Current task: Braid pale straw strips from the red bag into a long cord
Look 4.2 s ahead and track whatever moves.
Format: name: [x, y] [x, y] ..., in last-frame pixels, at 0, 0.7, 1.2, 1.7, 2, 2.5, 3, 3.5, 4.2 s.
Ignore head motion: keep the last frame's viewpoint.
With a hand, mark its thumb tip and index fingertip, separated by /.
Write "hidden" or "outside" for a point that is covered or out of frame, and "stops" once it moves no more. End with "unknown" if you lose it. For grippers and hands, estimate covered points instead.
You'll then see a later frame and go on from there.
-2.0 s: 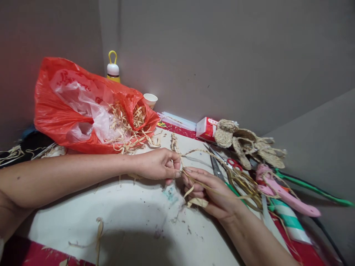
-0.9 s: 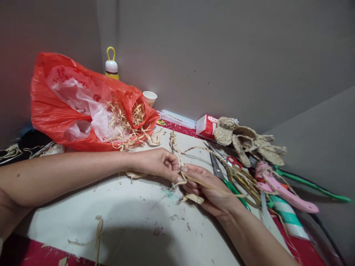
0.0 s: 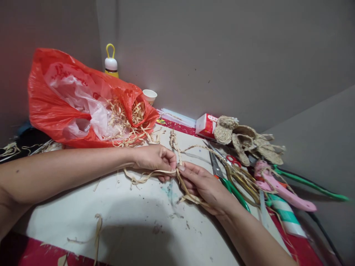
left hand: [183, 175]/[174, 171] [185, 173]/[175, 170] [181, 173]/[174, 173] [174, 174]/[175, 176] [173, 175]/[172, 174] [179, 169]/[176, 168] [180, 166]/[174, 166] [186, 164]/[177, 168] [181, 166]/[176, 164]
right hand: [177, 167]/[182, 175] [178, 169]/[180, 176] [178, 168]/[184, 176] [175, 169]/[184, 181] [173, 172]/[183, 180] [177, 172]/[184, 179] [175, 174]/[183, 180] [176, 171]/[177, 177] [175, 172]/[179, 179]

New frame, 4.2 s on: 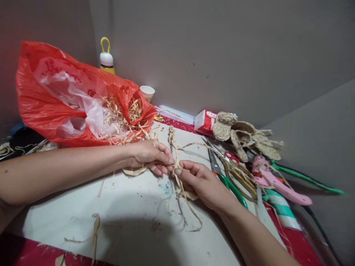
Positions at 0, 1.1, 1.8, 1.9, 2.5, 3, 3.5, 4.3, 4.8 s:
left hand: [178, 163]/[173, 162] [173, 165]/[174, 165] [176, 177]/[174, 173] [173, 176]/[172, 177] [171, 167]/[180, 168] [178, 140]/[179, 135] [165, 199]/[172, 199] [176, 171]/[172, 170] [175, 172]/[170, 171]
right hand: [172, 170]/[176, 177] [180, 167]/[185, 173] [174, 167]/[178, 175] [173, 166]/[176, 175] [179, 163]/[183, 178] [178, 165]/[184, 180] [178, 167]/[184, 180] [179, 164]/[183, 178] [178, 165]/[180, 179]

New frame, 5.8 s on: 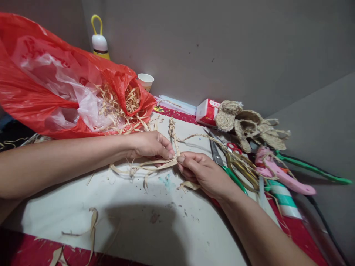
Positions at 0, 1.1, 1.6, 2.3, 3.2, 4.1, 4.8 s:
left hand: [174, 159]/[174, 157] [165, 178]/[167, 177] [164, 177]/[168, 175] [167, 159]/[160, 164] [170, 177]/[176, 177] [172, 159]/[173, 165] [175, 161]/[169, 167]
right hand: [177, 157]/[183, 172] [174, 157]/[186, 175] [173, 156]/[173, 169] [175, 155]/[175, 167] [174, 157]/[179, 169] [176, 160]/[177, 169] [178, 164]/[186, 175]

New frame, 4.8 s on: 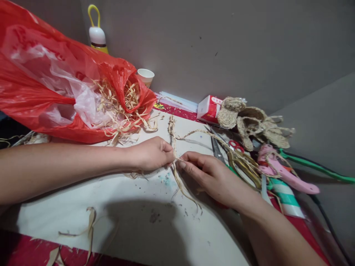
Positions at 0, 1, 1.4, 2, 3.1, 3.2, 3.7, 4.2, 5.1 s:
pale straw braid with loose strands: [175, 153] [177, 150] [178, 149] [178, 149] [176, 150] [176, 149] [182, 148] [179, 151] [178, 150]
left hand: [176, 160]/[169, 165] [180, 160]/[173, 169] [181, 159]/[178, 168] [183, 162]/[176, 170] [178, 174]/[177, 181] [175, 175]/[177, 178] [181, 166]/[172, 171] [156, 114]/[158, 114] [179, 156]/[176, 165]
right hand: [179, 162]/[187, 174] [175, 176]/[174, 178] unknown

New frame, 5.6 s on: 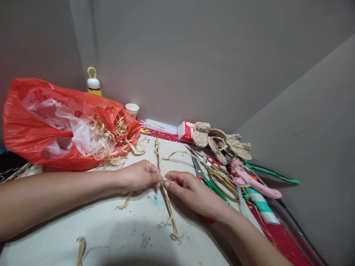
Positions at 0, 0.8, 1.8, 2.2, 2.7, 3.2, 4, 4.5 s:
left hand: [165, 180]/[160, 188] [165, 177]/[158, 185] [169, 182]/[163, 188] [167, 184]/[164, 192] [160, 183]/[158, 191] [163, 189]/[164, 195] [156, 179]/[154, 187] [139, 151]/[135, 154]
right hand: [164, 182]/[168, 192] [157, 196]/[154, 195] [160, 175]/[165, 188] [160, 179]/[167, 192] [159, 179]/[172, 190] [158, 177]/[172, 192] [157, 178]/[162, 189] [157, 182]/[160, 191]

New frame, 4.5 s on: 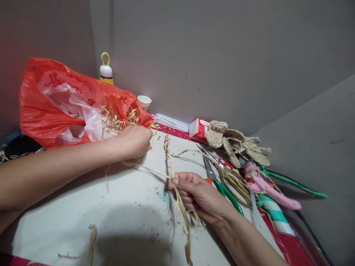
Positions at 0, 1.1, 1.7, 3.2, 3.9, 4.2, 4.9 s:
left hand: [150, 145]/[147, 147] [176, 177]/[173, 186] [176, 179]/[166, 182] [182, 180]/[172, 185] [180, 186]/[172, 186] [174, 180]/[168, 186] [154, 144]/[148, 149]
right hand: [171, 179]/[172, 188] [172, 179]/[172, 190] [176, 180]/[184, 194] [170, 251]/outside [173, 175]/[187, 191] [174, 180]/[191, 190] [175, 176]/[192, 188]

